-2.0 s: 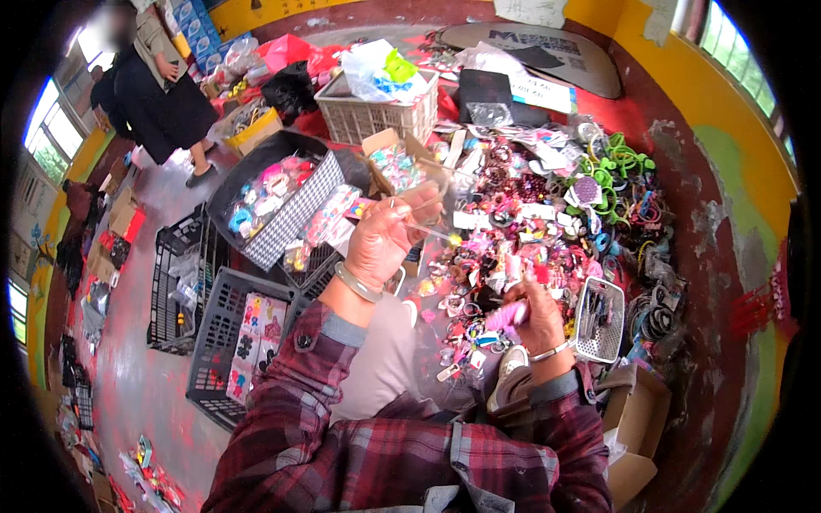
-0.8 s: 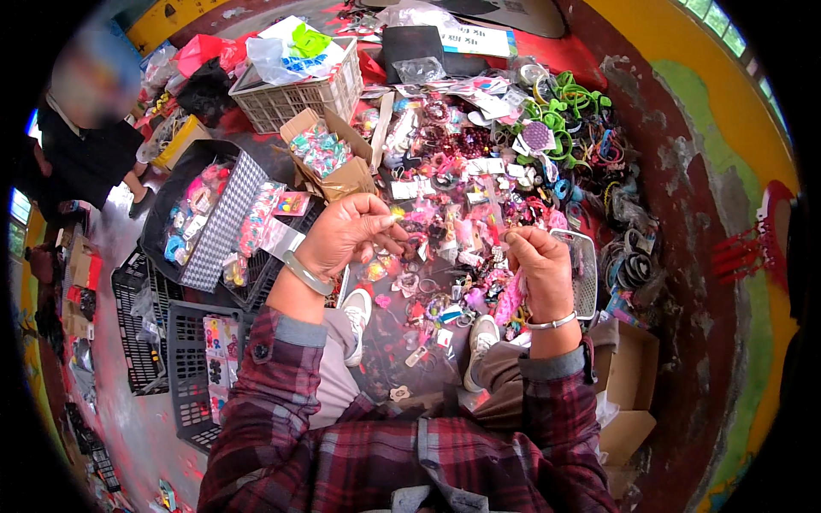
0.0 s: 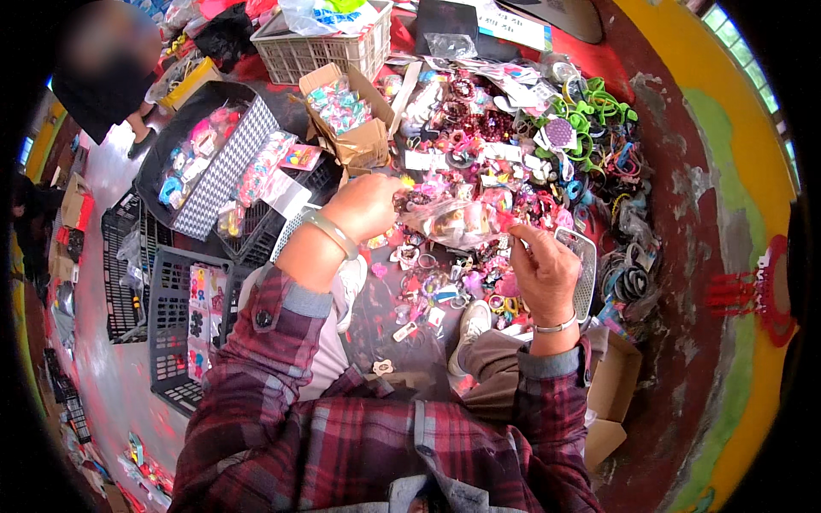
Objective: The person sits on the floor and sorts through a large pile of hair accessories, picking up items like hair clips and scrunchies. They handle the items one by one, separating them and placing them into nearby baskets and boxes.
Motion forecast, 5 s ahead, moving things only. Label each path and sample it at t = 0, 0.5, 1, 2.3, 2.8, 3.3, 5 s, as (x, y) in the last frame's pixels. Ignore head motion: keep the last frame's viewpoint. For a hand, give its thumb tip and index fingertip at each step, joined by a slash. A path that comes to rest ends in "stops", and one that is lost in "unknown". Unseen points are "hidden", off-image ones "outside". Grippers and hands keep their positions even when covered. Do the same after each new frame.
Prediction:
small clear plastic bag: (452, 222) (468, 231) (471, 245) (474, 239) (473, 245) (468, 236) (474, 246)
pink knitted hair accessory: (511, 282) (509, 294) (505, 305) (489, 300) (493, 300) (506, 300) (505, 295)
left hand: (392, 195)/(402, 190) (454, 224)/(461, 211) (460, 239)/(464, 238) (470, 243)/(456, 248) (459, 246)/(463, 246) (459, 227)/(454, 233) (454, 257)/(462, 251)
right hand: (518, 241)/(517, 231) (507, 238)/(503, 237) (484, 253)/(480, 246) (478, 249)/(473, 250) (484, 246)/(479, 247) (488, 248)/(486, 247) (501, 243)/(494, 236)

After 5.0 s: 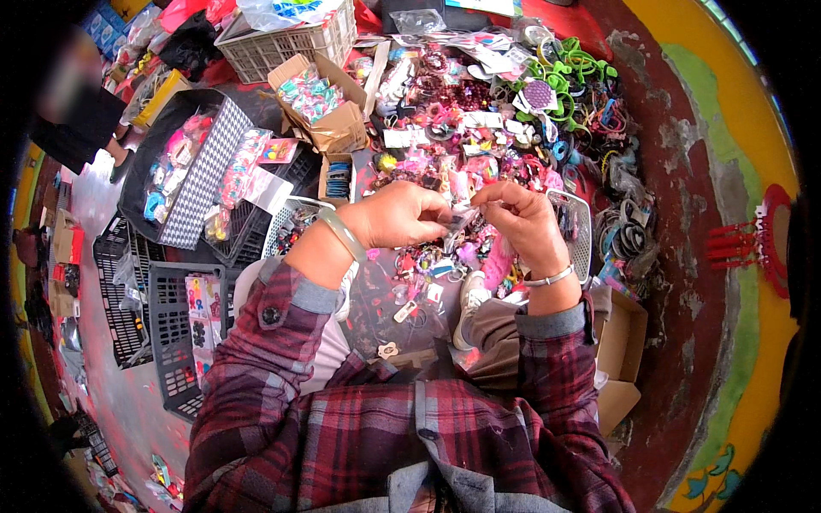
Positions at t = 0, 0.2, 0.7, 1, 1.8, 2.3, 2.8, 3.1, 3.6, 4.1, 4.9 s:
small clear plastic bag: (459, 215) (459, 201) (451, 204) (455, 201) (432, 185) (436, 174) (442, 178) (446, 179) (447, 179) (444, 183) (437, 188)
pink knitted hair accessory: (498, 262) (500, 262) (486, 274) (493, 264) (454, 190) (461, 189) (459, 189) (459, 188) (463, 185) (452, 186) (440, 187)
left hand: (440, 229)/(448, 222) (438, 212)/(441, 221) (449, 224)/(435, 216) (444, 209)/(434, 208) (432, 188)/(424, 183) (424, 181)/(415, 181) (438, 195)/(428, 194) (444, 192)/(430, 196) (456, 199)/(444, 205) (465, 213)/(453, 213) (473, 215)/(463, 216)
right hand: (487, 209)/(479, 203) (491, 220)/(476, 214) (469, 239)/(455, 232) (481, 227)/(469, 218) (498, 183)/(481, 169) (478, 191)/(481, 181) (465, 201)/(471, 184) (468, 203)/(477, 182) (469, 197)/(473, 192) (465, 207)/(471, 203) (472, 197)/(464, 187)

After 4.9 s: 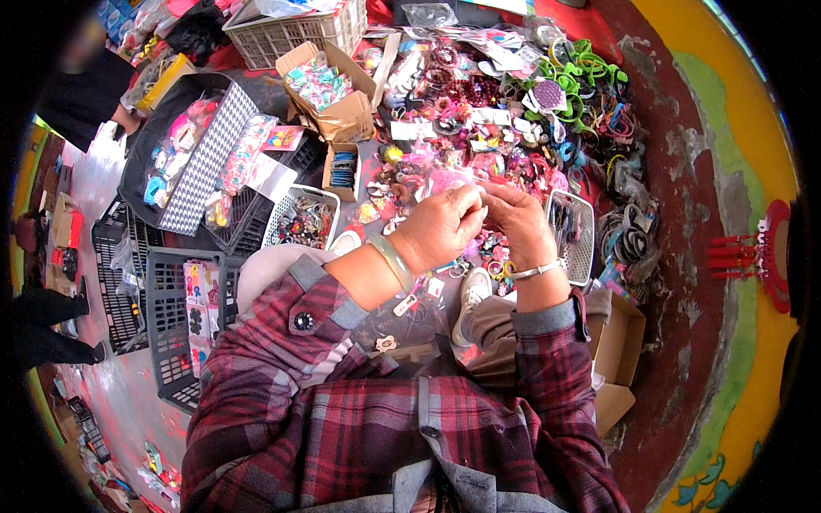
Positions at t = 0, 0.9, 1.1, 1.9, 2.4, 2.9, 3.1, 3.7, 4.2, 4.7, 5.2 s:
small clear plastic bag: (449, 182) (476, 231) (473, 226) (473, 178) (466, 191) (469, 190) (470, 190) (469, 197) (471, 195) (461, 206) (465, 196)
pink knitted hair accessory: (452, 181) (476, 233) (475, 228) (473, 182) (466, 191) (468, 194) (469, 195) (466, 202) (468, 202) (458, 215) (463, 211)
left hand: (485, 212)/(474, 212) (476, 214)/(482, 221) (476, 207)/(480, 214) (460, 170)/(467, 166) (466, 165)/(474, 158) (460, 159)/(471, 163) (459, 159)/(469, 164) (458, 177)/(464, 181) (454, 162)/(467, 164) (460, 171)/(474, 175) (464, 198)/(473, 204)
right hand: (483, 193)/(476, 182) (506, 217)/(499, 209) (510, 204)/(506, 200) (507, 180)/(499, 167) (491, 186)/(488, 170) (510, 175)/(500, 166) (510, 177)/(500, 169) (505, 185)/(498, 176) (519, 176)/(502, 176) (483, 187)/(484, 176) (480, 195)/(478, 183)

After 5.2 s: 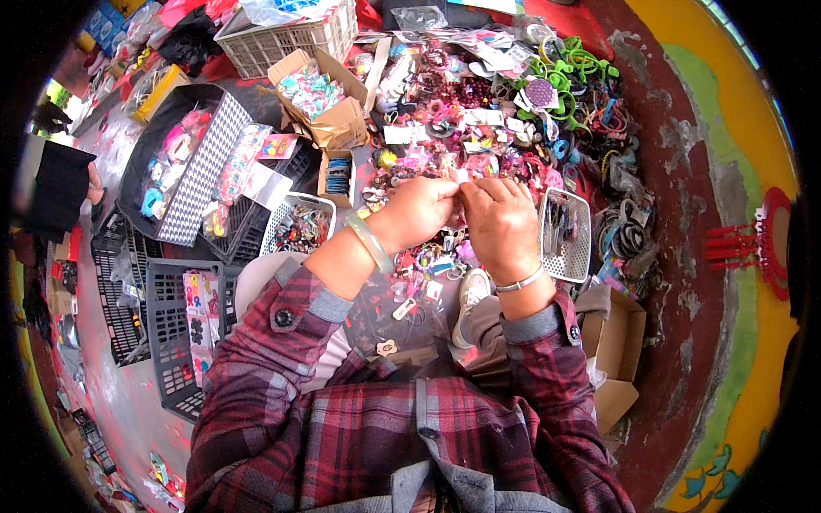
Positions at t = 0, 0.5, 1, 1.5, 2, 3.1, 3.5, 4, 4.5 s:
small clear plastic bag: (457, 199) (460, 196) (469, 198) (442, 182) (440, 183) (456, 201) (456, 209) (465, 214) (465, 220)
pink knitted hair accessory: (455, 213) (462, 207) (469, 201) (441, 188) (437, 188) (455, 205) (455, 216) (463, 222) (465, 225)
left hand: (456, 200)/(465, 206) (460, 196)/(468, 196) (460, 196)/(470, 193) (417, 154)/(431, 156) (410, 152)/(424, 155) (435, 170)/(448, 169) (440, 171)/(452, 172) (438, 165)/(456, 159) (434, 165)/(447, 168)
right hand: (472, 197)/(469, 185) (477, 191)/(480, 193) (500, 182)/(499, 178) (583, 171)/(579, 167) (506, 195)/(504, 183) (495, 183)/(484, 175) (491, 189)/(484, 180) (501, 183)/(493, 170) (510, 188)/(496, 183)

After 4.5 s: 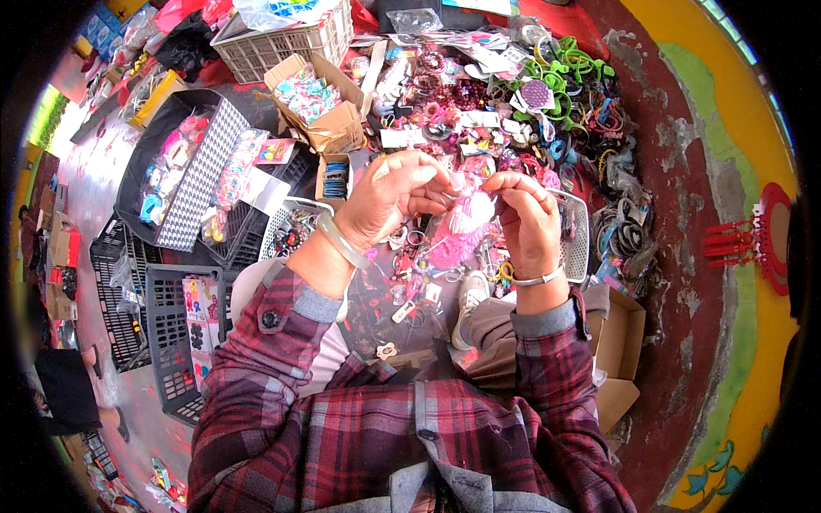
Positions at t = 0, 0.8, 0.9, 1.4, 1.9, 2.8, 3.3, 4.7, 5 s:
small clear plastic bag: (462, 223) (466, 209) (467, 210) (455, 231) (471, 215) (455, 216) (446, 204) (172, 166) (191, 155)
pink knitted hair accessory: (462, 228) (465, 216) (465, 216) (454, 233) (471, 221) (453, 222) (443, 206) (174, 167) (193, 154)
left hand: (430, 169)/(444, 172) (444, 181)/(450, 164) (455, 197)/(457, 177) (455, 207)/(451, 206) (430, 178)/(430, 185) (455, 182)/(461, 189) (439, 166)/(447, 177) (148, 173)/(149, 171) (185, 162)/(187, 161)
right hand: (506, 191)/(493, 186) (501, 190)/(508, 164) (497, 196)/(500, 167) (481, 204)/(486, 173) (514, 190)/(514, 166) (494, 188)/(495, 167) (523, 171)/(516, 161) (452, 164)/(447, 181) (438, 172)/(435, 184)

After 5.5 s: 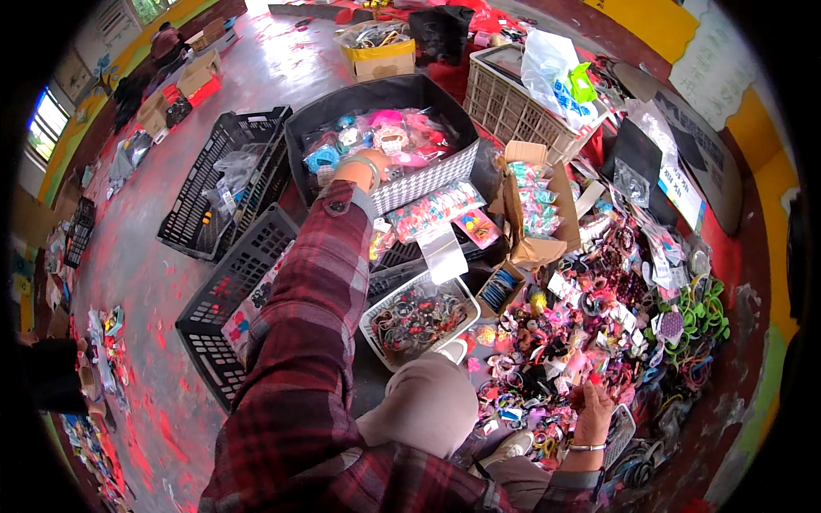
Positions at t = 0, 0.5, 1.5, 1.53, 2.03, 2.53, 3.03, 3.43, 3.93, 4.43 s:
small clear plastic bag: (393, 144) (373, 132) (395, 132) stops
pink knitted hair accessory: (391, 141) (373, 129) (395, 132) stops
pale pink bow hair tie: (513, 374) (513, 374) (513, 374) (513, 374) (513, 374) (513, 374) (513, 374) (513, 374) (522, 371) (574, 390)
left hand: (386, 164)/(379, 168) (391, 149)/(376, 143) (425, 154)/(425, 152) (426, 169)/(426, 167) (354, 384)/(362, 375) (331, 363)/(334, 363) (540, 428)/(547, 419) (522, 379)/(528, 388) (530, 394)/(537, 406) (545, 391)/(546, 401)
right hand: (592, 382)/(582, 389) (583, 382)/(574, 390) (584, 405)/(574, 412) (585, 405)/(575, 412) (591, 409)/(579, 415) (655, 430)/(646, 428) (568, 399)/(569, 397) (492, 387)/(492, 380) (502, 374)/(503, 370) (562, 374)/(556, 373)

